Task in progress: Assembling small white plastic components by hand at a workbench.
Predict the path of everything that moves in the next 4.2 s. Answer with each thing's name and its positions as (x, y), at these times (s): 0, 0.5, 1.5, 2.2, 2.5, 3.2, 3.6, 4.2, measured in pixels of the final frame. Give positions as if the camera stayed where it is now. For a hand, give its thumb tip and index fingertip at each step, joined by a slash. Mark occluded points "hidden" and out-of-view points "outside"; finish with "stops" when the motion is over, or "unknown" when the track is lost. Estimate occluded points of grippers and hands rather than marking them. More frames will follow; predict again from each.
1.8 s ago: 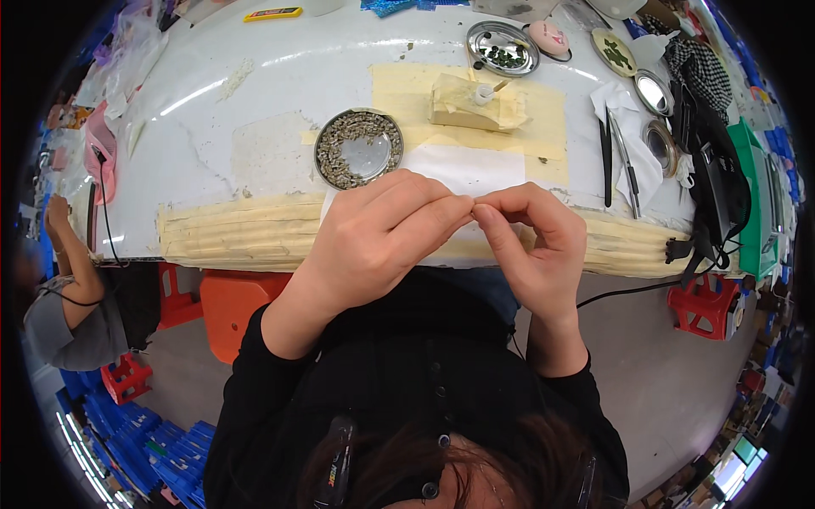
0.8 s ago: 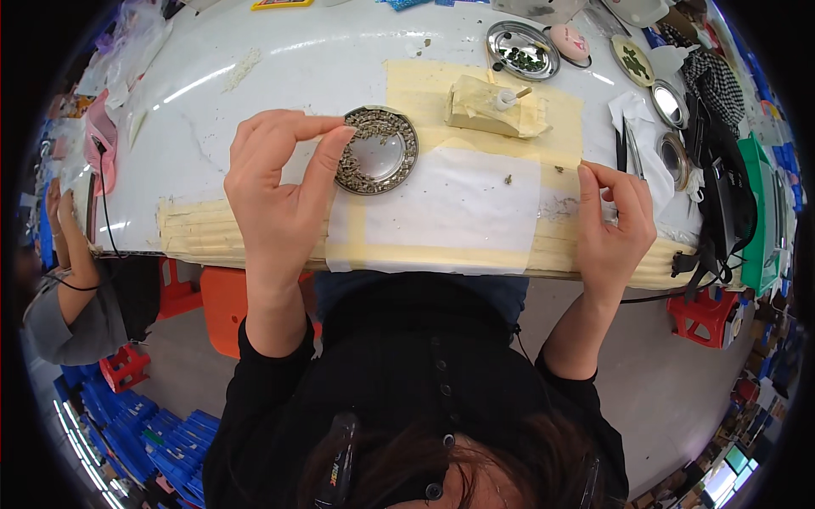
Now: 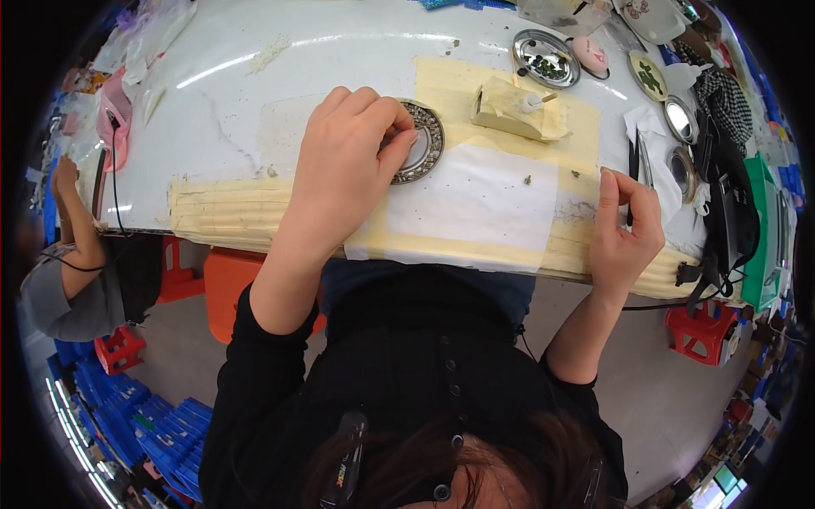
small metal jewelry setting: hidden hidden (420, 110) (442, 145) (446, 146) (460, 155) stops
left hand: (409, 135)/(401, 130) (398, 137)/(394, 131) (408, 120)/(411, 104) (421, 124)/(442, 133) (429, 128)/(448, 138) (439, 161)/(453, 148) (441, 160)/(450, 139) (443, 161)/(453, 139)
right hand: (606, 176)/(609, 180) (607, 176)/(610, 180) (474, 168)/(477, 152) (453, 161)/(461, 149) (452, 156)/(460, 147) (468, 159)/(478, 151) (473, 163)/(481, 146) (531, 144)/(538, 135)

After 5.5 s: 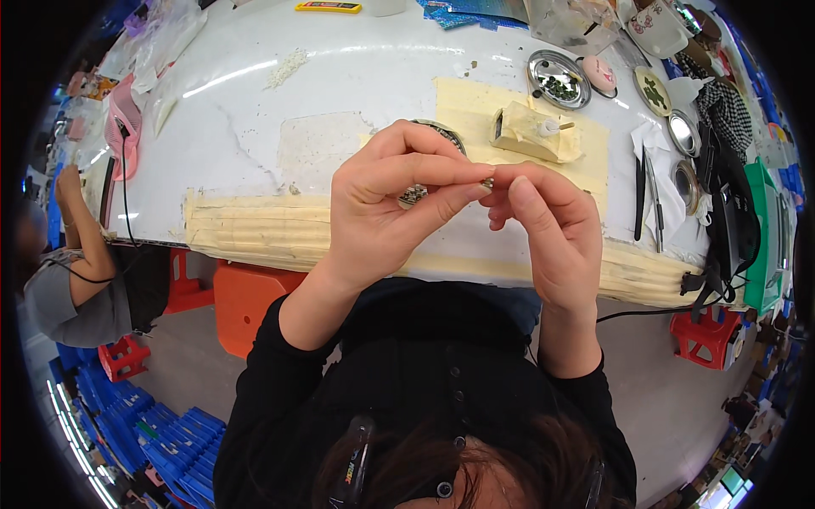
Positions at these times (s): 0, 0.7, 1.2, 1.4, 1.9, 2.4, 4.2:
glue needle with wooden handle: (565, 126) (565, 126) (565, 126) (565, 126) (565, 126) (565, 126) (541, 168)
right hand: (511, 188)/(486, 177) (506, 185)/(494, 177) (573, 158)/(565, 148) (527, 180)/(506, 171) (512, 187)/(491, 173) (550, 169)/(538, 151) (569, 162)/(551, 156)

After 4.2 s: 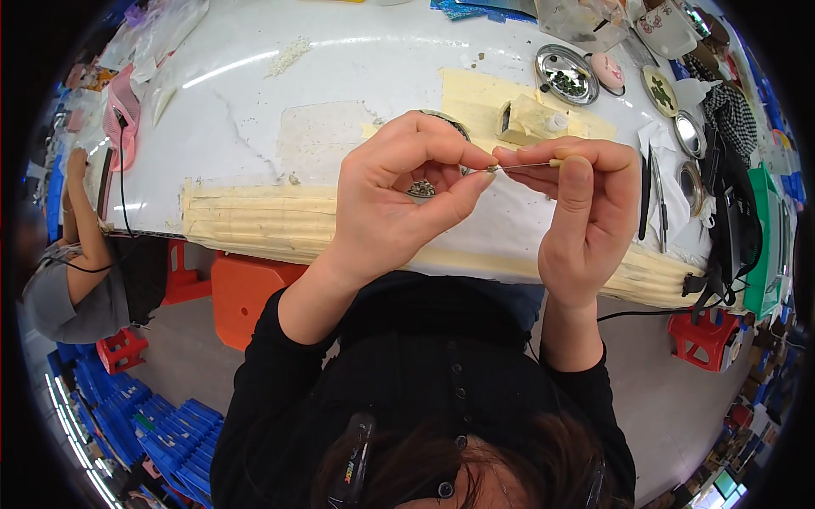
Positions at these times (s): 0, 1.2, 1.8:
glue needle with wooden handle: (551, 163) (576, 121) (576, 121)
right hand: (580, 159)/(561, 152) (533, 172)/(519, 152) (505, 177)/(499, 163)

